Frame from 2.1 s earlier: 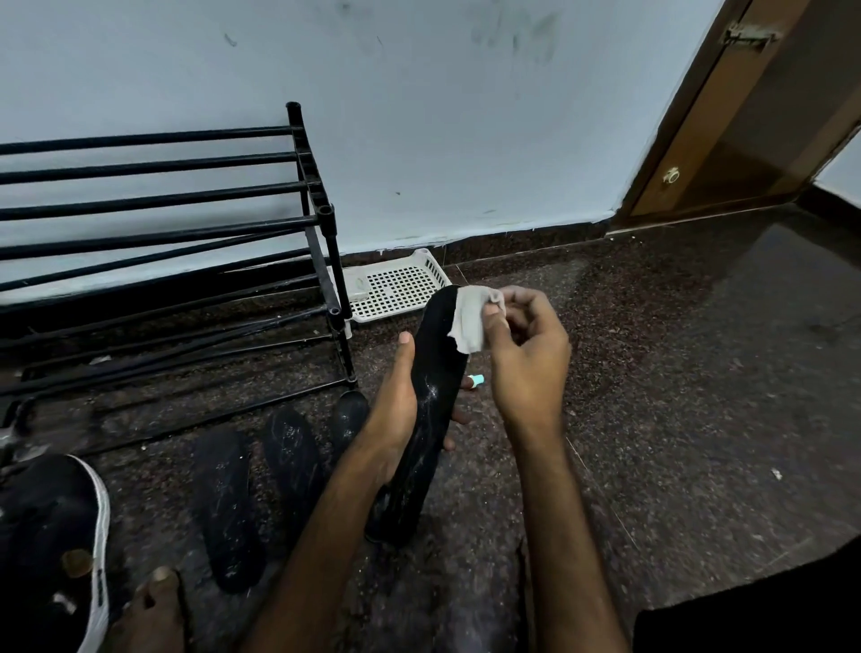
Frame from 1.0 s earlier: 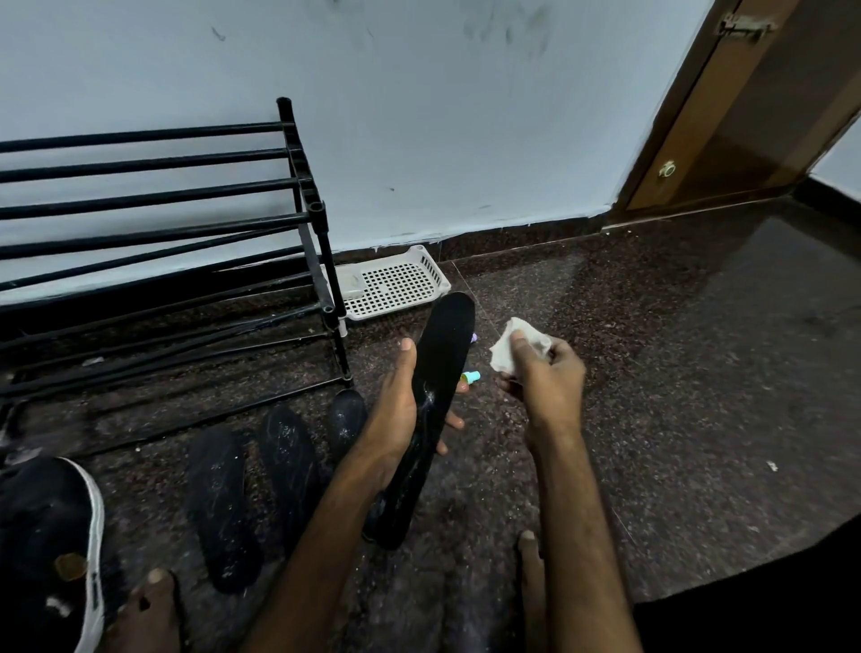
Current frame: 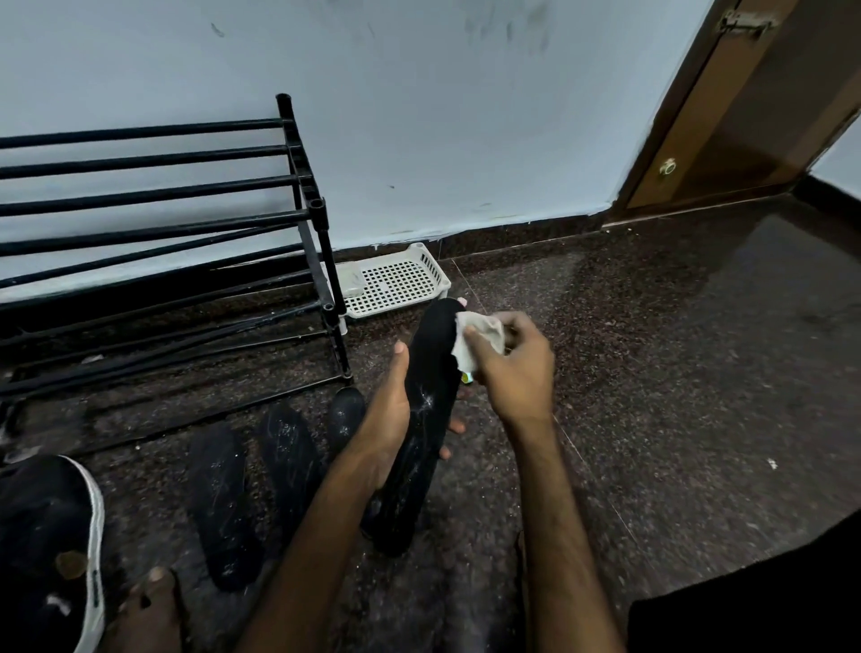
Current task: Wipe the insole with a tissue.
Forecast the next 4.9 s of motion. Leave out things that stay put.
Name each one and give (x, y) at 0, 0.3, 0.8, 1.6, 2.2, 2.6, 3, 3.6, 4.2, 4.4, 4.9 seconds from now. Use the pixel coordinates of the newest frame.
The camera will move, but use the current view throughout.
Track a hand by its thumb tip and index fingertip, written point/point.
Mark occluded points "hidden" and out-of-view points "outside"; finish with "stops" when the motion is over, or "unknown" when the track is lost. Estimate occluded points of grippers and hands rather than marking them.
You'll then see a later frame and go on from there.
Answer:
black insole: (424, 417) (422, 421) (424, 442) (407, 378) (401, 380) (416, 385) (411, 383) (409, 380) (407, 392) (418, 395) (422, 401)
white tissue: (475, 338) (512, 352) (541, 313) (471, 343) (424, 355) (432, 342) (415, 342) (429, 354) (405, 365) (421, 337) (443, 357)
left hand: (405, 344)/(465, 371) (402, 345)/(475, 377) (413, 359)/(482, 398) (369, 325)/(437, 334) (352, 328)/(449, 341) (370, 331)/(452, 341) (375, 334)/(448, 343) (362, 335)/(441, 342) (371, 339)/(445, 355) (385, 344)/(453, 349) (394, 346)/(465, 368)
right hand: (470, 330)/(482, 324) (512, 345)/(526, 341) (537, 311)/(551, 304) (480, 339)/(485, 335) (426, 370)/(417, 362) (435, 353)/(433, 349) (416, 355)/(410, 346) (431, 360)/(423, 354) (411, 373)/(400, 366) (421, 356)/(416, 348) (444, 365)/(440, 359)

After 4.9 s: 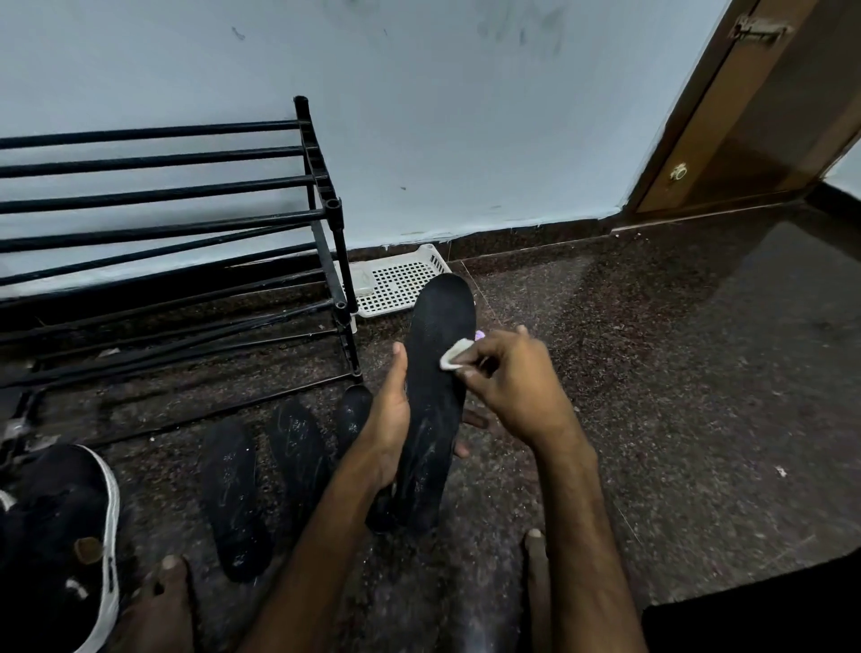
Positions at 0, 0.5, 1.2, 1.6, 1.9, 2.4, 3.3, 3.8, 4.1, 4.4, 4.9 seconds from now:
black insole: (433, 399) (450, 408) (441, 401) (447, 409) (441, 405) (438, 408) (427, 413) (434, 419) (429, 420) stops
white tissue: (455, 355) (472, 324) (464, 366) (481, 309) (530, 330) (508, 344) (458, 379) (476, 354) (436, 373) (508, 370) (473, 408)
left hand: (406, 343)/(475, 366) (439, 351)/(497, 377) (420, 343)/(489, 382) (431, 351)/(490, 391) (421, 349)/(480, 384) (421, 350)/(470, 381) (414, 354)/(470, 396) (422, 357)/(477, 409) (419, 360)/(475, 400) (399, 356)/(468, 397) (404, 356)/(475, 398)
right hand: (455, 363)/(451, 357) (473, 336)/(471, 323) (469, 377)/(461, 371) (482, 328)/(481, 311) (530, 345)/(536, 326) (516, 335)/(514, 323) (461, 383)/(451, 380) (482, 354)/(476, 348) (439, 376)/(437, 372) (509, 358)/(508, 357) (467, 376)/(464, 381)

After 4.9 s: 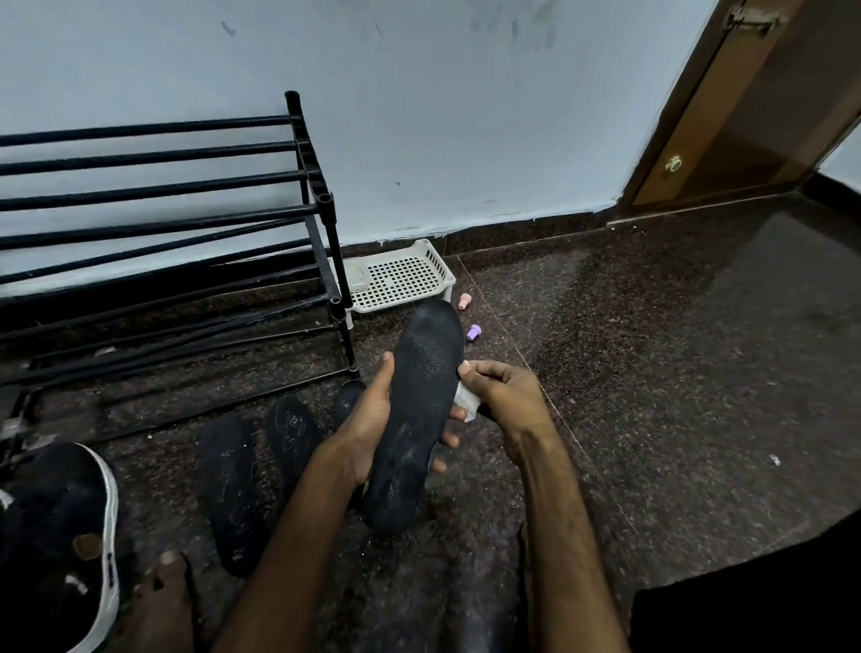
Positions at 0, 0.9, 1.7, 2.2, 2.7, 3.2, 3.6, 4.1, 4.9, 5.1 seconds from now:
black insole: (417, 409) (412, 360) (409, 354) (412, 342) (408, 346) (426, 361) (432, 363) (430, 345) (431, 366) (436, 374)
white tissue: (467, 400) (437, 368) (432, 365) (414, 352) (411, 367) (435, 346) (453, 338) (425, 362) (439, 368) (441, 340)
left hand: (397, 349)/(469, 390) (384, 346)/(449, 361) (381, 345)/(445, 357) (384, 347)/(452, 355) (374, 344)/(443, 353) (401, 347)/(459, 367) (406, 345)/(469, 372) (409, 341)/(464, 362) (412, 350)/(465, 378) (421, 352)/(473, 390)
right hand: (460, 368)/(458, 374) (439, 378)/(434, 364) (440, 373)/(437, 357) (417, 364)/(422, 342) (417, 376)/(426, 357) (437, 358)/(441, 339) (457, 353)/(460, 334) (439, 376)/(440, 356) (450, 378)/(452, 363) (452, 358)/(449, 340)

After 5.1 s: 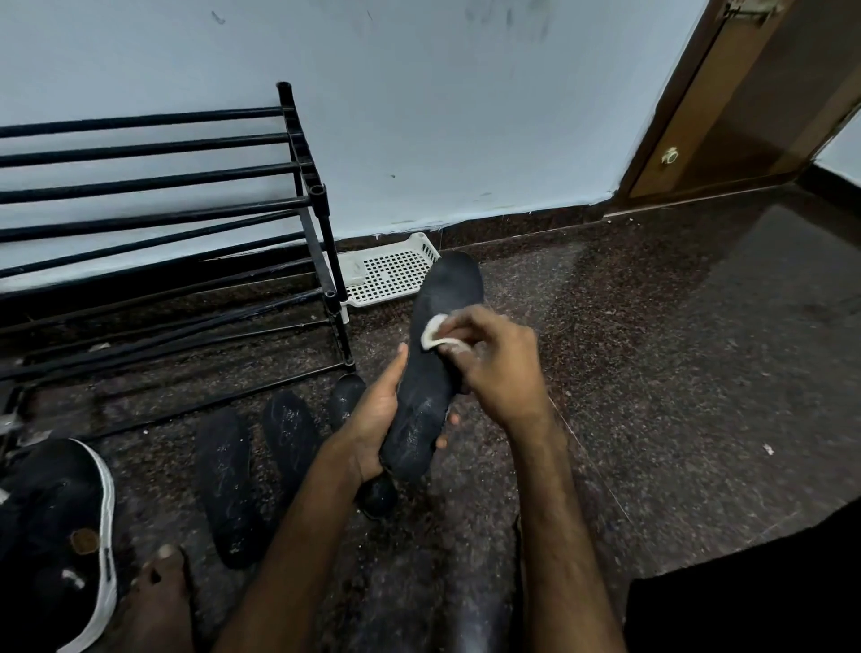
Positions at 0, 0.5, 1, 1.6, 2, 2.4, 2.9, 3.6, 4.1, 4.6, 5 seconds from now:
black insole: (430, 366) (410, 342) (418, 355) (408, 346) (421, 357) (427, 361) (391, 364) (403, 349) (469, 326) (462, 314) (417, 305)
white tissue: (435, 333) (396, 364) (426, 346) (404, 362) (430, 353) (492, 304) (443, 361) (460, 362) (512, 339) (502, 317) (507, 282)
left hand: (415, 344)/(467, 381) (391, 341)/(442, 357) (395, 344)/(445, 355) (387, 344)/(439, 356) (400, 343)/(453, 367) (406, 340)/(464, 373) (382, 353)/(423, 350) (379, 330)/(439, 328) (441, 320)/(505, 335) (435, 312)/(512, 330) (401, 295)/(466, 303)
right hand: (446, 350)/(443, 332) (405, 376)/(400, 365) (434, 348)/(428, 338) (414, 375)/(406, 364) (437, 361)/(431, 352) (492, 316)/(492, 299) (444, 365)/(445, 357) (465, 349)/(467, 350) (505, 297)/(496, 331) (496, 283)/(487, 312) (504, 286)/(514, 256)

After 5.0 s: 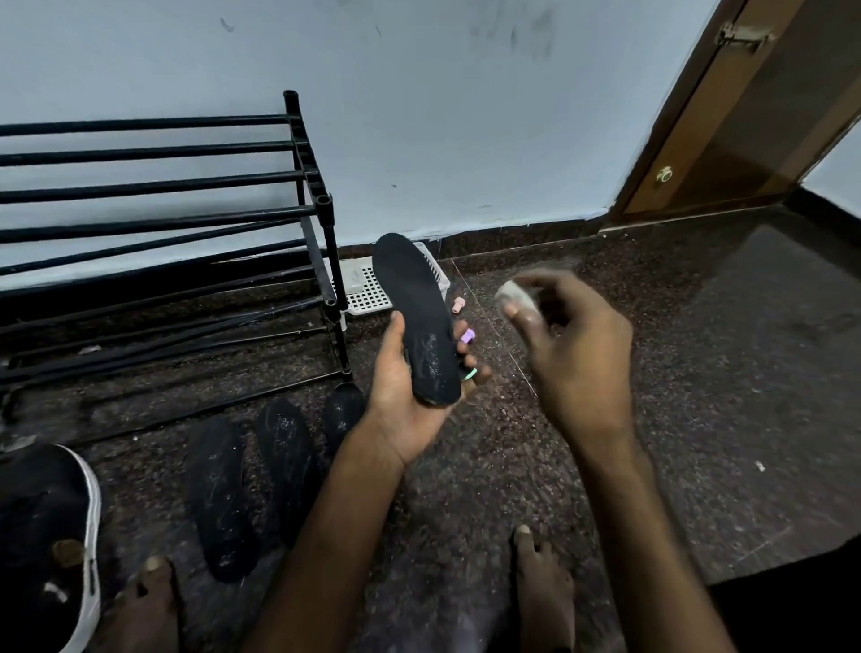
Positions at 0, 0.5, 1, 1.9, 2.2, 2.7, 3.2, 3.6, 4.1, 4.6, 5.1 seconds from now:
black insole: (422, 318) (397, 321) (396, 317) (393, 322) (390, 321) (398, 319) (403, 315) (412, 316) (424, 304) (440, 313) (434, 316)
white tissue: (515, 298) (422, 375) (430, 390) (443, 371) (416, 366) (440, 367) (417, 366) (423, 367) (447, 336) (461, 347) (437, 357)
left hand: (406, 307)/(472, 317) (390, 318)/(459, 323) (386, 319)/(453, 325) (388, 326)/(452, 326) (392, 327)/(473, 319) (399, 327)/(463, 318) (398, 326)/(461, 318) (404, 334)/(468, 329) (426, 344)/(474, 341) (428, 350)/(478, 348) (428, 354)/(475, 354)
right hand: (512, 302)/(522, 273) (434, 375)/(428, 363) (433, 387)/(434, 384) (444, 369)/(446, 367) (426, 366)/(422, 360) (441, 366)/(441, 362) (422, 365)/(421, 360) (430, 363)/(429, 358) (455, 336)/(453, 328) (466, 345)/(468, 342) (444, 354)/(444, 351)

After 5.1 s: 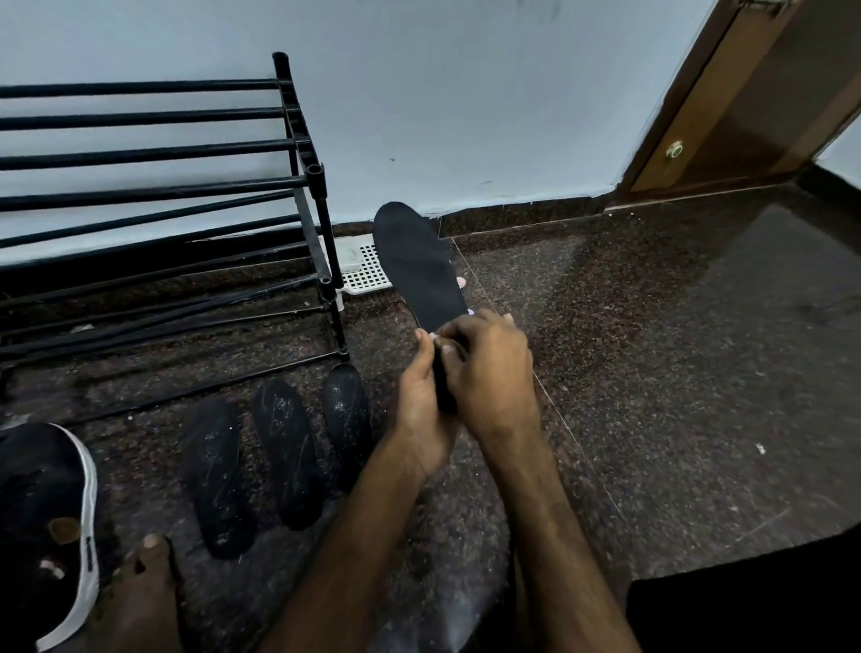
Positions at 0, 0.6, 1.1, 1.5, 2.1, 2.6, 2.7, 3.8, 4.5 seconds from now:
black insole: (432, 294) (449, 301) (422, 301) (414, 303) (416, 307) (441, 322) (447, 322) (442, 407) (434, 403)
white tissue: (435, 337) (469, 320) (427, 367) (441, 376) (453, 365) (477, 365) (486, 351) (474, 425) (468, 439)
left hand: (425, 333)/(474, 333) (427, 334)/(477, 334) (417, 330)/(467, 329) (412, 331)/(459, 327) (415, 342)/(446, 334) (440, 353)/(462, 341) (444, 358)/(459, 341) (431, 429)/(443, 418) (362, 426)/(362, 417)
right hand: (442, 333)/(441, 331) (474, 324)/(475, 325) (435, 369)/(431, 364) (447, 377)/(447, 373) (460, 365)/(460, 365) (476, 364)/(480, 370) (488, 351)/(489, 354) (482, 411)/(483, 408) (473, 430)/(469, 420)

